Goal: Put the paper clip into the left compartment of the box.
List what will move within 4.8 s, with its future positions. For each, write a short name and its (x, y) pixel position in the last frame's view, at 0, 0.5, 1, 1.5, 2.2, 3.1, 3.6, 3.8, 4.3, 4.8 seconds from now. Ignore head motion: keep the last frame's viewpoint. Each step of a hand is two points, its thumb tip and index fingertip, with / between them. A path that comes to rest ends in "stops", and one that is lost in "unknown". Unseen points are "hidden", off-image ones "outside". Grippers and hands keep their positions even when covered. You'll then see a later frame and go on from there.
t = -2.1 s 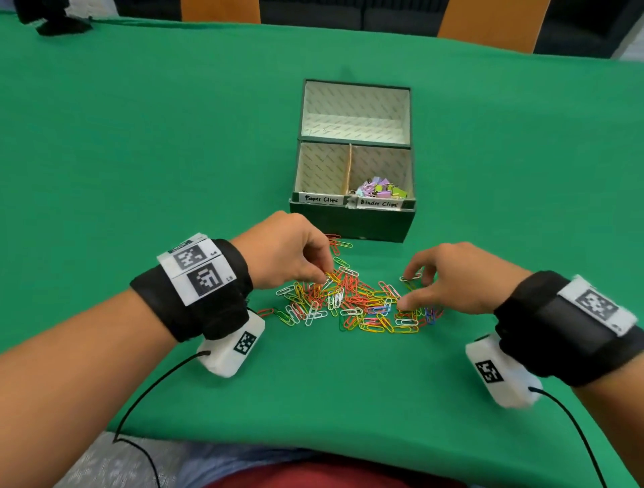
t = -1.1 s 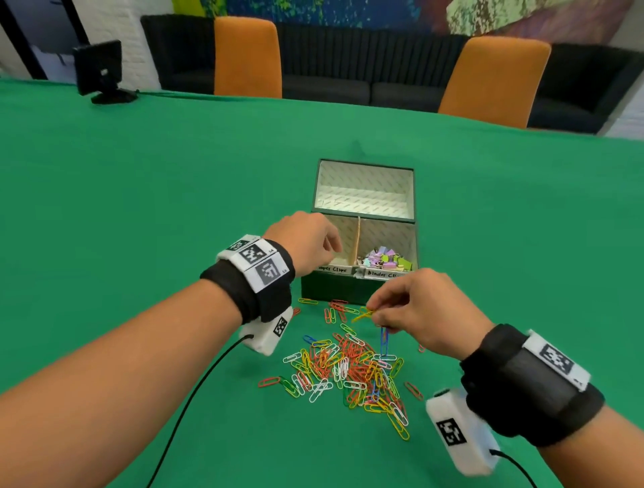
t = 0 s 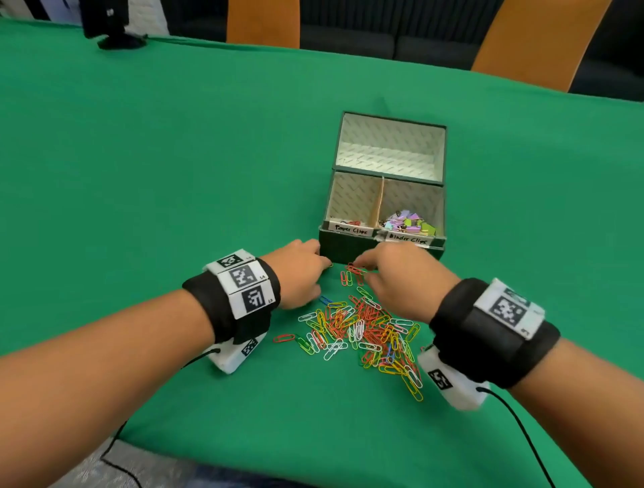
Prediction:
yellow paper clip bunch: hidden hidden hidden (344, 310) (359, 180) hidden hidden hidden hidden hidden
red paper clip bunch: hidden hidden hidden (380, 315) (383, 215) hidden hidden hidden hidden hidden
orange paper clip bunch: hidden hidden hidden hidden hidden hidden (348, 307) (347, 288) (345, 298) (355, 238)
left hand: (318, 286)/(327, 266) (327, 345)/(335, 305) (325, 325)/(334, 314) (348, 323)/(343, 307) (362, 193)/(358, 179) (354, 337)/(354, 294) (356, 319)/(363, 304) (359, 304)/(362, 290) (354, 314)/(357, 300) (363, 254)/(365, 244)
right hand: (368, 271)/(355, 267) (379, 297)/(350, 298) (358, 294)/(344, 290) (386, 313)/(381, 312) (386, 220)/(388, 222) (394, 290)/(383, 290) (398, 319)/(386, 315) (395, 303)/(387, 298) (383, 318)/(376, 311) (383, 303)/(385, 297)

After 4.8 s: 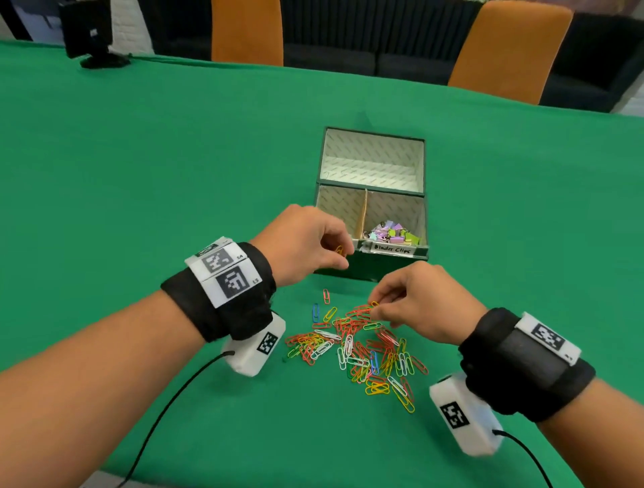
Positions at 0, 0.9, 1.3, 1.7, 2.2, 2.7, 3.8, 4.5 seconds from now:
left hand: (349, 267)/(351, 256) (303, 264)/(309, 262) (293, 326)/(284, 314) (290, 347)/(300, 334) (324, 348)/(333, 330) (332, 320)/(335, 310) (317, 244)/(326, 242) (365, 337)/(344, 298)
right hand: (370, 314)/(373, 308) (334, 228)/(333, 224) (370, 229)/(356, 223) (417, 322)/(414, 308) (367, 352)/(359, 333) (378, 323)/(365, 316) (338, 228)/(327, 216) (392, 419)/(373, 334)

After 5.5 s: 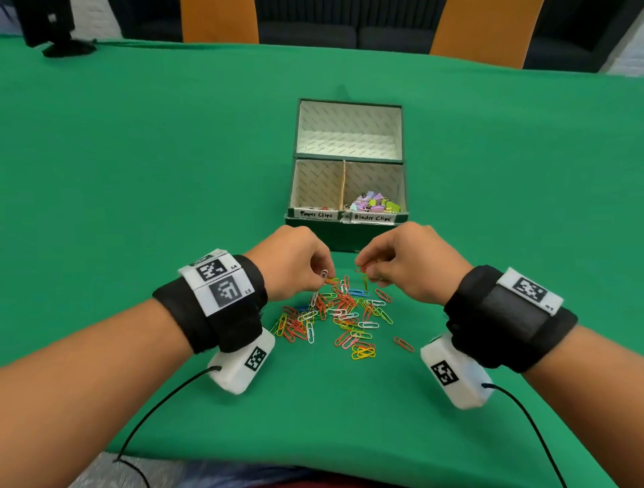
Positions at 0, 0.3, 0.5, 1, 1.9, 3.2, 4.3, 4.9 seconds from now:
white and orange paper clip bunch: (326, 279) (320, 273) (309, 216) hidden hidden hidden hidden hidden
green and yellow paper clip bunch: (364, 279) (360, 274) (356, 232) (339, 163) hidden hidden hidden hidden
left hand: (321, 278)/(334, 278) (316, 270)/(328, 268) (307, 217)/(317, 214) (311, 190)/(319, 185) (303, 294)/(305, 280) (313, 296)/(318, 289) (299, 186)/(315, 180) (327, 291)/(314, 274)
right hand: (373, 272)/(359, 270) (370, 269)/(358, 266) (365, 230)/(356, 227) (347, 162)/(337, 154) (318, 276)/(318, 269) (353, 313)/(345, 302) (333, 151)/(324, 149) (327, 246)/(325, 237)

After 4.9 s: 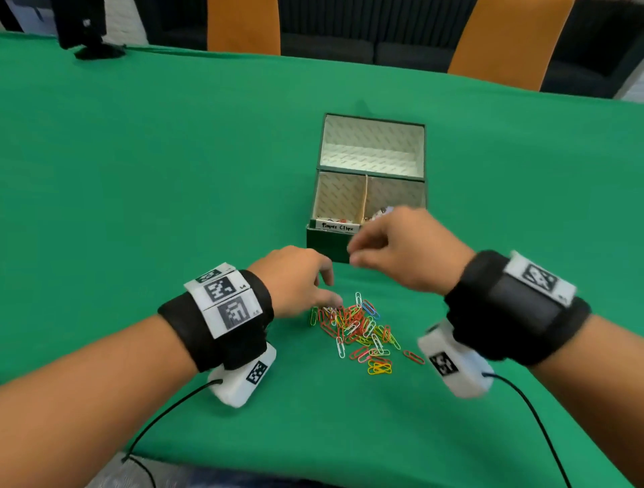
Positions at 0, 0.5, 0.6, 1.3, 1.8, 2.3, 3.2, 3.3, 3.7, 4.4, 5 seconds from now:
red and green paper clip bunch: hidden (370, 316) (369, 307) (376, 242) (356, 157) hidden hidden hidden hidden hidden hidden
red paper clip bunch: hidden hidden hidden hidden hidden hidden (331, 305) (336, 296) (336, 222) hidden hidden
red and white paper clip bunch: hidden hidden hidden hidden hidden hidden (378, 303) (384, 301) (376, 255) (339, 195) hidden
left hand: (345, 303)/(332, 285) (340, 320)/(348, 308) (340, 314)/(346, 304) (351, 204)/(351, 195) (340, 187)/(340, 192) (343, 284)/(337, 276) (323, 303)/(343, 300) (326, 297)/(346, 292) (339, 225)/(353, 210) (317, 221)/(326, 219) (318, 339)/(340, 298)
right hand: (349, 258)/(347, 249) (368, 323)/(364, 312) (371, 313)/(369, 307) (381, 236)/(380, 243) (359, 155)/(355, 157) (356, 216)/(356, 217) (381, 312)/(375, 306) (381, 296)/(377, 292) (372, 252)/(372, 245) (343, 197)/(334, 195) (390, 338)/(389, 317)

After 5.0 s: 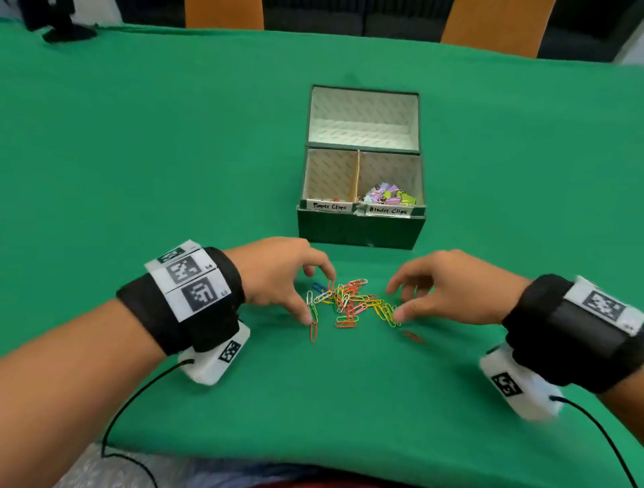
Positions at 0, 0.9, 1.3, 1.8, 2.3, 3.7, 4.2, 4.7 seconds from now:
green and yellow paper clip bunch: hidden (328, 293) (336, 284) (314, 176) hidden hidden hidden hidden
red paper clip bunch: hidden (356, 291) (361, 279) (339, 164) hidden hidden hidden hidden
left hand: (314, 324)/(335, 280) (328, 300)/(336, 287) (327, 282)/(335, 279) (306, 178)/(313, 174) (343, 187)/(345, 176) (332, 274)/(340, 273) (302, 172)/(309, 168) (340, 190)/(344, 189)
right hand: (389, 319)/(386, 298) (352, 298)/(350, 288) (358, 287)/(358, 283) (334, 170)/(336, 166) (356, 198)/(357, 195) (366, 268)/(360, 260) (327, 175)/(320, 169) (356, 208)/(352, 211)

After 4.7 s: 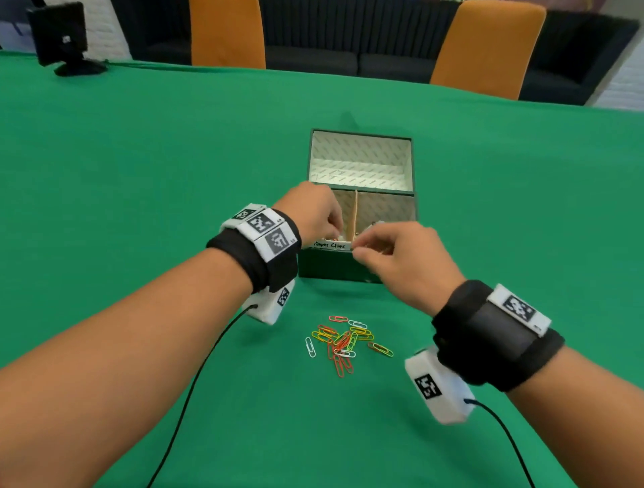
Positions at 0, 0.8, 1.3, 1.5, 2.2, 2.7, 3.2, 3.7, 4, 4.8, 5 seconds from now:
orange-red paper clip: hidden hidden (335, 311) (335, 304) (318, 208) hidden hidden hidden hidden hidden hidden
red paper clip: hidden hidden hidden hidden hidden hidden hidden hidden (330, 344) (330, 232) (322, 200)
yellow-green paper clip bunch: hidden hidden hidden hidden hidden hidden hidden hidden (357, 340) (360, 251) (341, 225)
left hand: (339, 228)/(343, 228) (353, 356)/(331, 320) (331, 317)/(334, 315) (331, 309)/(334, 309) (323, 213)/(321, 212) (347, 222)/(343, 215) (342, 365)/(339, 323) (326, 335)/(323, 328) (329, 355)/(331, 333) (324, 235)/(327, 233) (320, 203)/(318, 203)
right hand: (355, 249)/(351, 252) (354, 345)/(343, 312) (366, 317)/(362, 319) (366, 304)/(362, 305) (322, 221)/(332, 227) (362, 305)/(370, 310) (377, 348)/(358, 316) (341, 346)/(337, 321) (356, 341)/(357, 335) (352, 247)/(356, 244) (327, 216)/(329, 211)

